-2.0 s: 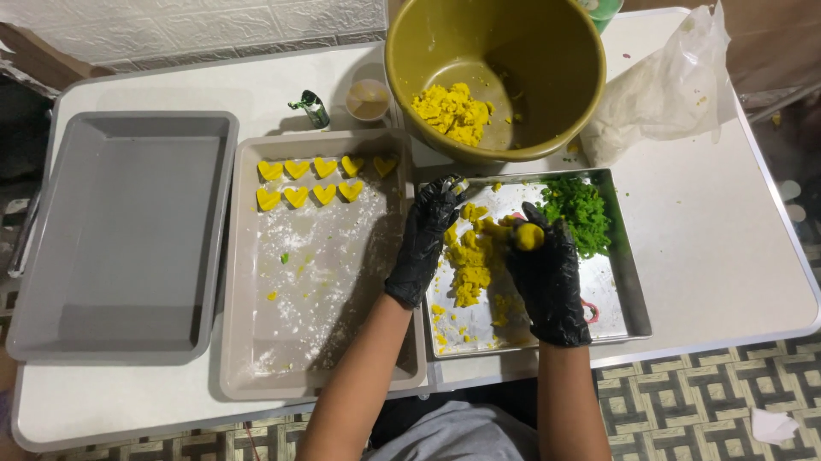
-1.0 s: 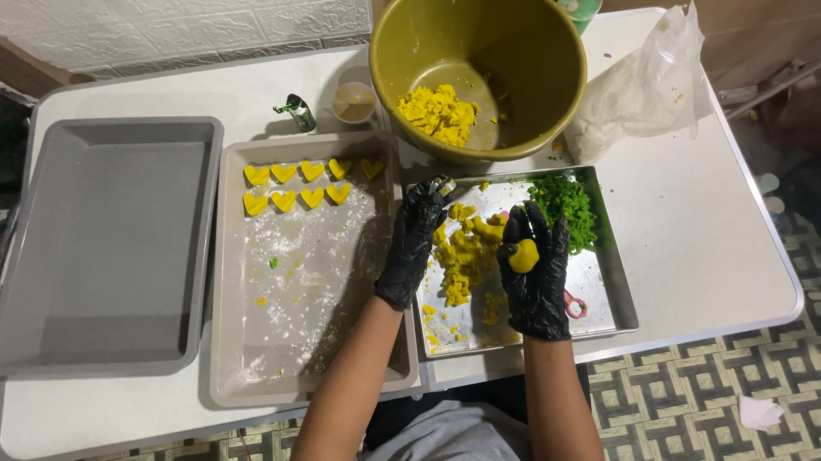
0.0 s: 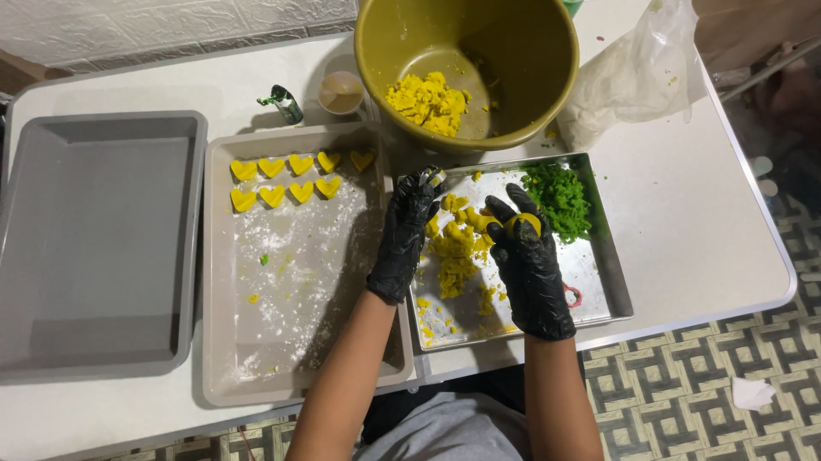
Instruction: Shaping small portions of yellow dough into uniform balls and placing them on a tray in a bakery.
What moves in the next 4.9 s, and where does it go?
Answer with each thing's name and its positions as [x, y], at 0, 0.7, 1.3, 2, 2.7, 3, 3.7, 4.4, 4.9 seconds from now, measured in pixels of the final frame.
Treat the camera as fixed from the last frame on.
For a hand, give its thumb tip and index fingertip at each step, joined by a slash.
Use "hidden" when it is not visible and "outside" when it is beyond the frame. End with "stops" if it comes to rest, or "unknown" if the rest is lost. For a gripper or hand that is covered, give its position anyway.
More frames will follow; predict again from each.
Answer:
yellow dough portion: [525, 224] [499, 221] [499, 221] [483, 224] stops
metal heart-shaped cutter: [436, 178] [435, 177] [435, 177] [468, 222] [484, 225] [482, 225] [481, 226] [478, 223] [476, 222]
left hand: [402, 190]/[419, 172] [395, 195]/[416, 175] [396, 189]/[420, 172] [479, 232]/[467, 192] [487, 240]/[482, 197] [487, 241]/[487, 203] [489, 238]/[484, 202] [486, 232]/[480, 200] [484, 229]/[474, 199]
right hand: [514, 219]/[513, 195] [500, 216]/[489, 197] [480, 225]/[483, 201] [522, 207]/[485, 203] [525, 194]/[487, 197] [526, 197]/[487, 199] [524, 199]/[486, 197] stops

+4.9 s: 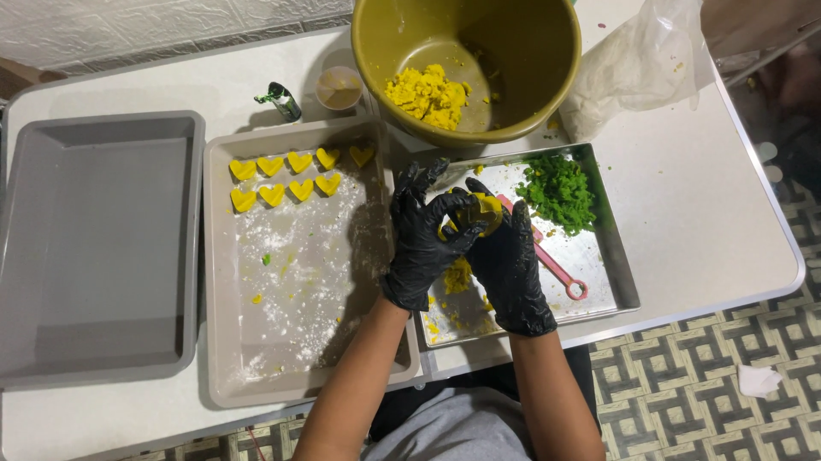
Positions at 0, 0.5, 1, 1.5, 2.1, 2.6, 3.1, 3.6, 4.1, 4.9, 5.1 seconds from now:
yellow dough portion: [482, 214] [478, 214] [476, 213] [474, 217] [465, 210] [474, 214] [485, 222] stops
left hand: [482, 222]/[471, 192] [479, 222]/[471, 200] [481, 217]/[471, 196] [481, 226]/[473, 191] [465, 214]/[456, 191] [482, 227]/[468, 194] [482, 228]/[487, 200] [480, 225]/[484, 198] [483, 230]/[485, 199] [482, 231]/[479, 199] [480, 230]/[477, 198]
right hand: [516, 192]/[478, 188] [515, 193]/[473, 190] [509, 196]/[473, 191] [488, 203]/[475, 199] [513, 193]/[494, 188] [474, 224]/[479, 195] [489, 219]/[486, 209] [491, 218]/[489, 203] [484, 217]/[485, 209] [472, 221]/[477, 213] [471, 223]/[476, 210]

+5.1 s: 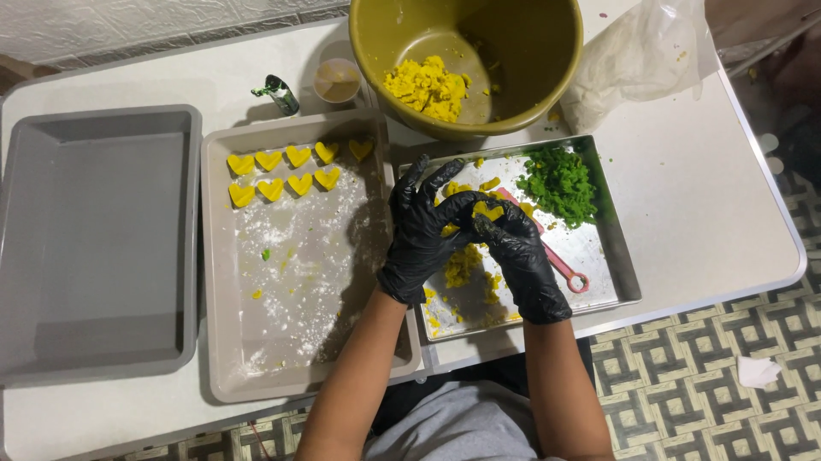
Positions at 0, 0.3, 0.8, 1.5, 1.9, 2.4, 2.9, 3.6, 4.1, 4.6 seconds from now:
yellow dough portion: [488, 213] [486, 210] [482, 210] [489, 216] [491, 217] [460, 198] [364, 183] [348, 172] hidden hidden
metal heart-shaped cutter: [488, 213] [486, 210] [483, 212] [489, 216] [490, 217] [463, 198] [365, 183] [349, 172] stops
left hand: [480, 224]/[477, 191] [475, 220]/[477, 191] [477, 220]/[479, 191] [484, 225]/[486, 193] [481, 224]/[485, 196] [465, 214]/[454, 178] [368, 199]/[352, 164] [349, 190]/[333, 164] stops
right hand: [471, 217]/[477, 204] [472, 221]/[477, 199] [494, 208]/[487, 202] [487, 213]/[488, 201] [521, 180]/[483, 166] [462, 196]/[473, 180] [364, 187]/[375, 186] [362, 176]/[356, 170] [356, 173]/[352, 167] [355, 178]/[356, 162]

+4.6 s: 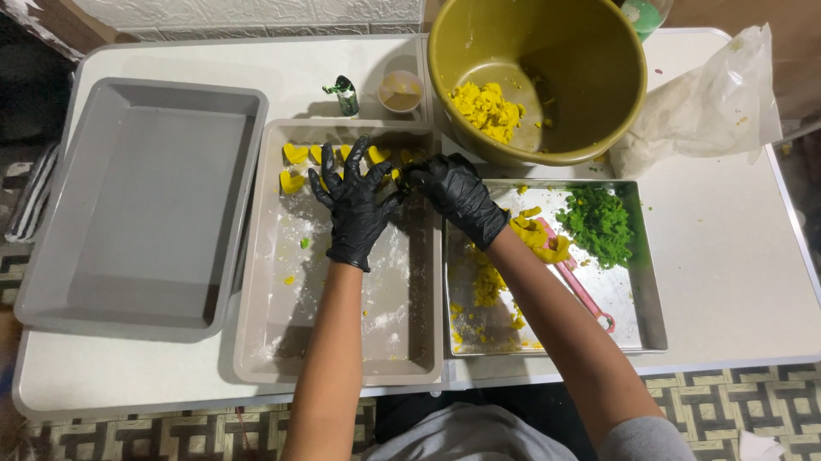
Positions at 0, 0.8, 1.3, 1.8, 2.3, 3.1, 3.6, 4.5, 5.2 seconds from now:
metal heart-shaped cutter: [403, 182] [401, 183] [401, 183] [400, 182] [400, 181] [400, 180] [377, 157] [376, 158] [449, 167]
left hand: [397, 197]/[389, 168] [400, 194]/[389, 170] [400, 195]/[387, 169] [402, 196]/[387, 166] [402, 192]/[387, 167] [401, 193]/[388, 169] [385, 168]/[360, 153] [377, 166]/[355, 154] [444, 181]/[415, 138]
right hand: [407, 184]/[412, 169] [406, 185]/[403, 183] [411, 189]/[407, 183] [412, 184]/[407, 178] [410, 177]/[416, 174] [415, 182]/[415, 177] [426, 190]/[423, 179] [472, 213]/[476, 181] [491, 256]/[506, 208]

